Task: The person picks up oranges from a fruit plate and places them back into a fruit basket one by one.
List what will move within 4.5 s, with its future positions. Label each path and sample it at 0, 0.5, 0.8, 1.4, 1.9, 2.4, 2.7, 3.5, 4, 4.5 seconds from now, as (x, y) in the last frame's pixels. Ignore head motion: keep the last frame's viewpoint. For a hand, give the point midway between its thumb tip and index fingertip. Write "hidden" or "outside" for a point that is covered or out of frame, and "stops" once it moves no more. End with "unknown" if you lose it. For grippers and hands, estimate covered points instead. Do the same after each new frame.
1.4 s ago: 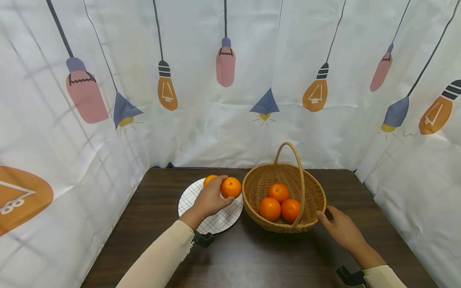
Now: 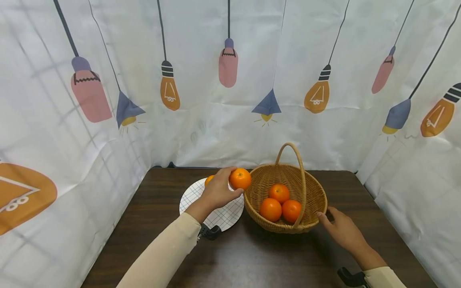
orange: (240, 179) (248, 180) (252, 182) (257, 185) (258, 190) (264, 191) stops
left hand: (233, 180) (241, 181) (245, 181) (250, 184) (251, 190) (249, 189) (245, 188) (223, 186) (210, 187) (207, 186)

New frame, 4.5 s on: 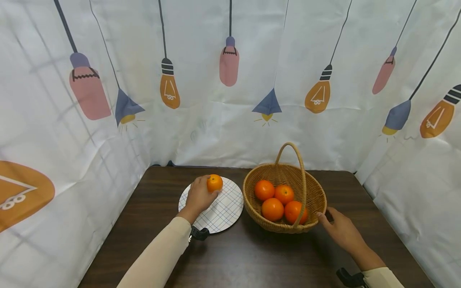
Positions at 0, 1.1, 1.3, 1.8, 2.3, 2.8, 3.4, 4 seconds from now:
orange: (214, 183) (214, 183) (214, 183) (215, 186) (221, 184) (226, 180) (234, 178) (247, 179)
left hand: (206, 185) (204, 184) (204, 184) (206, 187) (212, 185) (217, 181) (226, 178) (240, 180)

